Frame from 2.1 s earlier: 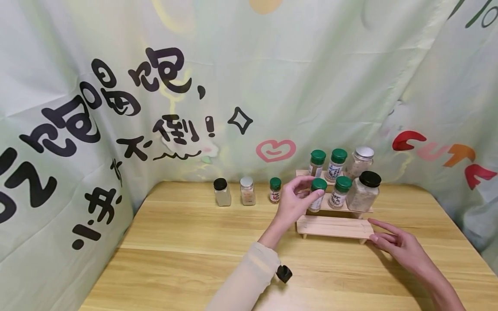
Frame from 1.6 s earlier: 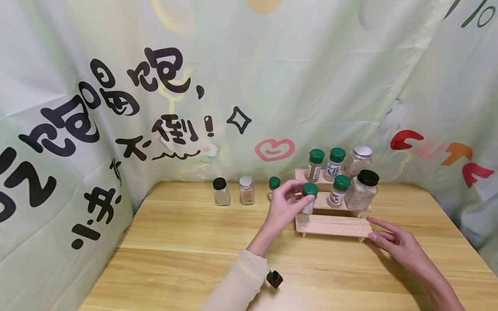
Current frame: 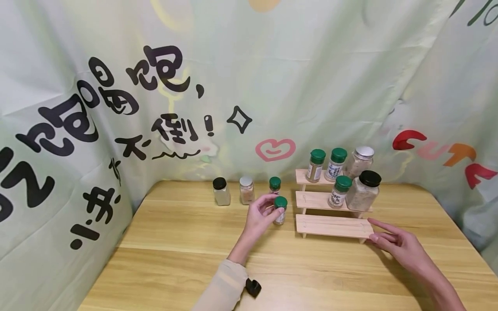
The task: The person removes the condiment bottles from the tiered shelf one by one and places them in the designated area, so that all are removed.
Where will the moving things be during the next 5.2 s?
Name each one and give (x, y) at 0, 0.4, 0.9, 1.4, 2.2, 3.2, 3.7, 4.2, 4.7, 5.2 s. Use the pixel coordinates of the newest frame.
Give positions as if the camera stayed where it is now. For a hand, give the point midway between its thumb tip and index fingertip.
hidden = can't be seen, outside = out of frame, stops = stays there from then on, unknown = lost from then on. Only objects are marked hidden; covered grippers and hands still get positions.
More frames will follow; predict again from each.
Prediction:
left hand: (285, 204) (282, 203) (281, 205) (280, 200) (291, 201) (327, 198) (344, 190) (349, 184) (351, 182) (350, 186)

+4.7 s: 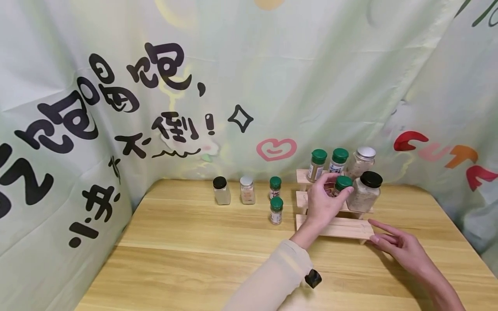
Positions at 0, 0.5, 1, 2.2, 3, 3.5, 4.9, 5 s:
green-capped spice bottle: (341, 191) (339, 194) (333, 197) (292, 210) (266, 211) (254, 209) (249, 213) (249, 213)
left hand: (353, 183) (352, 187) (345, 191) (300, 203) (272, 203) (259, 201) (253, 205) (253, 205)

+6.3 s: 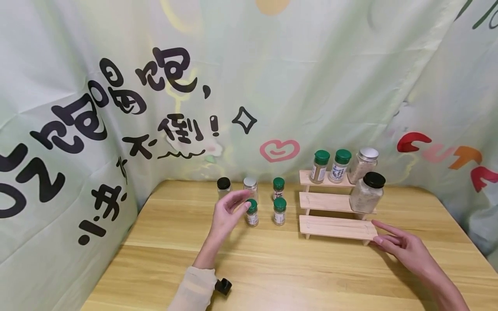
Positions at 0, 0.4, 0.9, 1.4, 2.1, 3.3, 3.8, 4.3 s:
left hand: (253, 199) (261, 202) (284, 207) (308, 204) (339, 204) (377, 180) (381, 180) (382, 182)

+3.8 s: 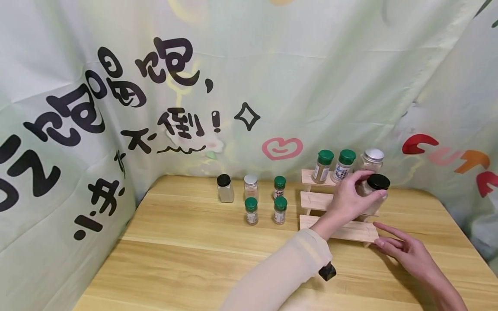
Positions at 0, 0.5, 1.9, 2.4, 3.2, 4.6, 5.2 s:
large black-lidded glass jar: (372, 194) (372, 195) (354, 206) (336, 209) (295, 204) (238, 201) (224, 204)
left hand: (386, 182) (387, 184) (366, 195) (347, 198) (305, 193) (241, 191) (224, 195)

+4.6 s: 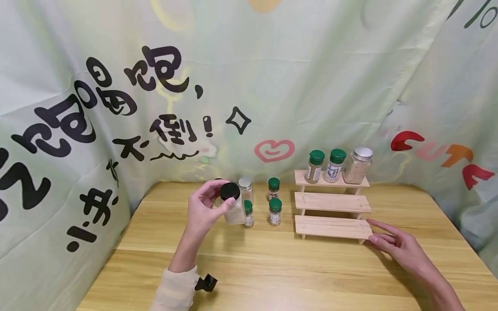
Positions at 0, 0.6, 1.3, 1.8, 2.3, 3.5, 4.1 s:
large black-lidded glass jar: (232, 204) (218, 207) (216, 213) stops
left hand: (234, 194) (218, 198) (216, 205) (217, 207) (216, 207) (216, 196) (239, 202)

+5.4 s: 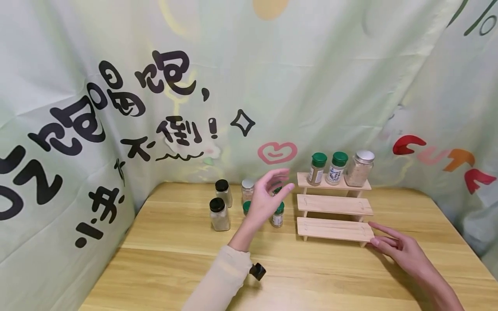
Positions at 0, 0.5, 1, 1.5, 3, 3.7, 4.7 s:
green-capped spice bottle: (317, 169) (317, 169) (317, 169) (317, 169) (306, 191) (299, 206) (286, 227)
left hand: (296, 179) (311, 166) (321, 160) (326, 157) (313, 181) (306, 196) (292, 220)

